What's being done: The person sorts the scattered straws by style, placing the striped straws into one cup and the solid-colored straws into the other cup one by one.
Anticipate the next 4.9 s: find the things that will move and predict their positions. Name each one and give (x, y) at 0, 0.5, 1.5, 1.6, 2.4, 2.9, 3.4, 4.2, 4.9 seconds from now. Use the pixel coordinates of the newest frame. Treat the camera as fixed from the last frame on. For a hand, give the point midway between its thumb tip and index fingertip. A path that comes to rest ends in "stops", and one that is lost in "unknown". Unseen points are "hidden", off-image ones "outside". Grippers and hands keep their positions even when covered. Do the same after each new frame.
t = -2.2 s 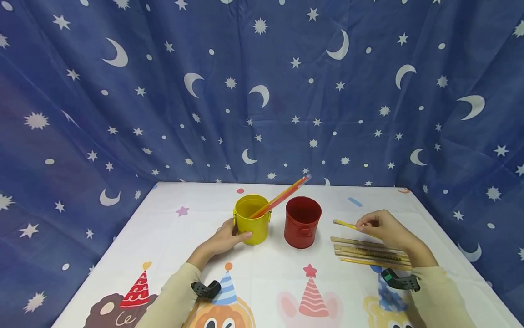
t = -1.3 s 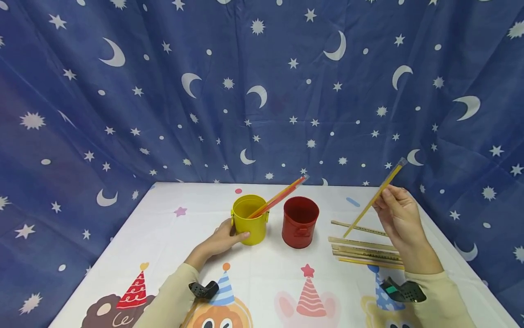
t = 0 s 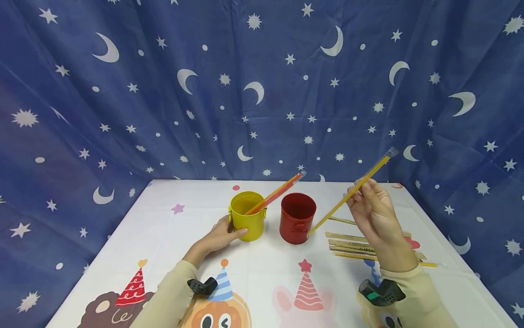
yellow straw in clear wrapper: (351, 192) (322, 178) (281, 173) (281, 174) (274, 192) stops
right hand: (359, 183) (326, 168) (286, 163) (287, 165) (287, 179) (307, 182) (321, 193) (343, 223) (346, 251)

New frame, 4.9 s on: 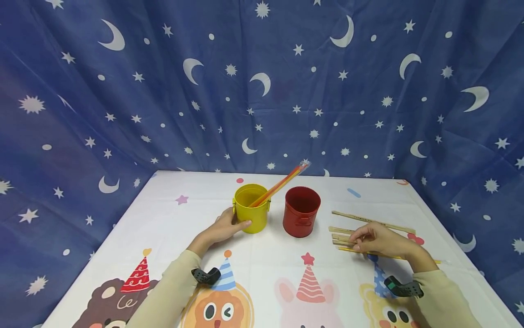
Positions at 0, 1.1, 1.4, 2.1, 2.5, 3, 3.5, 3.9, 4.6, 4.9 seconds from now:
yellow straw in clear wrapper: (390, 256) (389, 256) (387, 252) (381, 231) (376, 226) (372, 217) (356, 202) (332, 185) (318, 186) (315, 183)
right hand: (351, 246) (351, 253) (352, 247) (359, 223) (378, 213) (388, 203) (378, 185) (363, 170) (347, 172) (346, 172)

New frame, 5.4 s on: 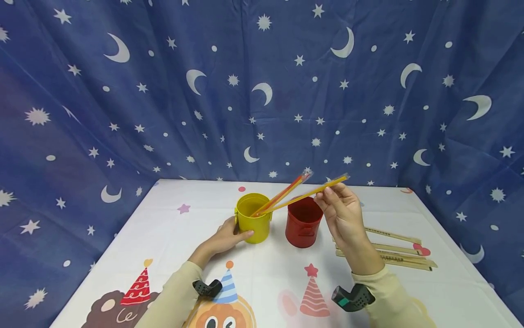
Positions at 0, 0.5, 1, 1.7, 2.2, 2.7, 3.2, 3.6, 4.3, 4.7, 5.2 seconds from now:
yellow straw in clear wrapper: (300, 197) (286, 203) (281, 206) (278, 208) stops
right hand: (325, 187) (303, 199) (295, 203) (289, 207) (287, 209) (304, 197) (321, 188) (329, 184) (347, 183) (354, 190) (359, 199)

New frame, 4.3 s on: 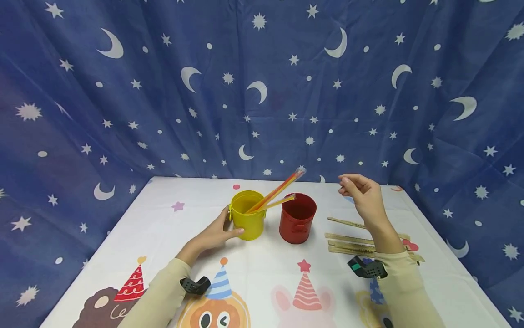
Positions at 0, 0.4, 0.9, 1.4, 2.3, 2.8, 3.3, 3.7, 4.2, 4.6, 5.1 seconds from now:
brown paper-wrapped straw: (362, 226) (362, 226) (362, 226) (362, 226) (362, 226) (365, 226) (363, 228) (364, 222) (368, 192) (373, 185) (366, 188)
left hand: (238, 216) (227, 221) (231, 235) (269, 242) (288, 219) stops
right hand: (339, 180) (346, 188) (351, 197) (349, 203) (350, 215) (353, 223) (353, 227) (354, 217) (372, 186) (377, 181) (377, 184)

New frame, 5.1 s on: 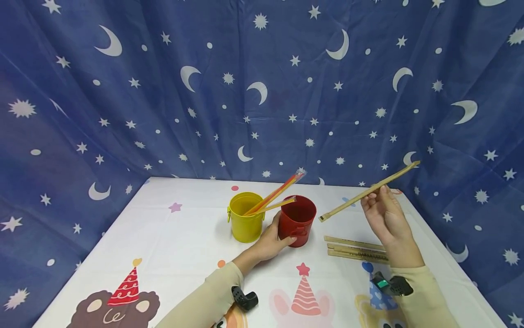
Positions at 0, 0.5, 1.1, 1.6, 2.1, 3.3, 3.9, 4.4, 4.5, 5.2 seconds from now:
brown paper-wrapped straw: (370, 190) (356, 193) (336, 201) (315, 210) stops
brown paper-wrapped straw: (367, 244) (367, 244) (367, 244) (367, 244) (367, 244) (367, 244) (368, 246) (371, 232) (373, 227) (377, 201)
right hand: (379, 187) (365, 189) (343, 199) (320, 210) (325, 210) (352, 241) (354, 244) (356, 227) (357, 221) (373, 197)

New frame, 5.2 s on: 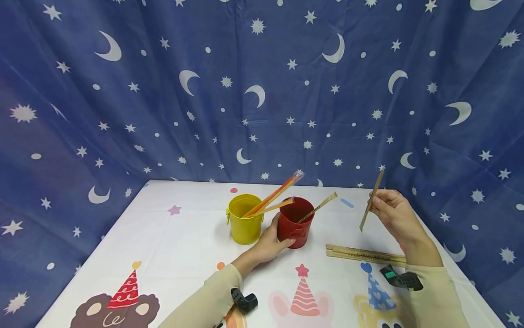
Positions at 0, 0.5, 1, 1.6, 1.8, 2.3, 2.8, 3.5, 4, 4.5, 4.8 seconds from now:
brown paper-wrapped straw: (372, 200) (373, 190) (366, 189) (337, 200) (330, 202) (321, 207) (317, 208) stops
right hand: (370, 198) (373, 189) (368, 188) (339, 199) (331, 202) (320, 210) (317, 214) (341, 222) (351, 243) (350, 249) (350, 248)

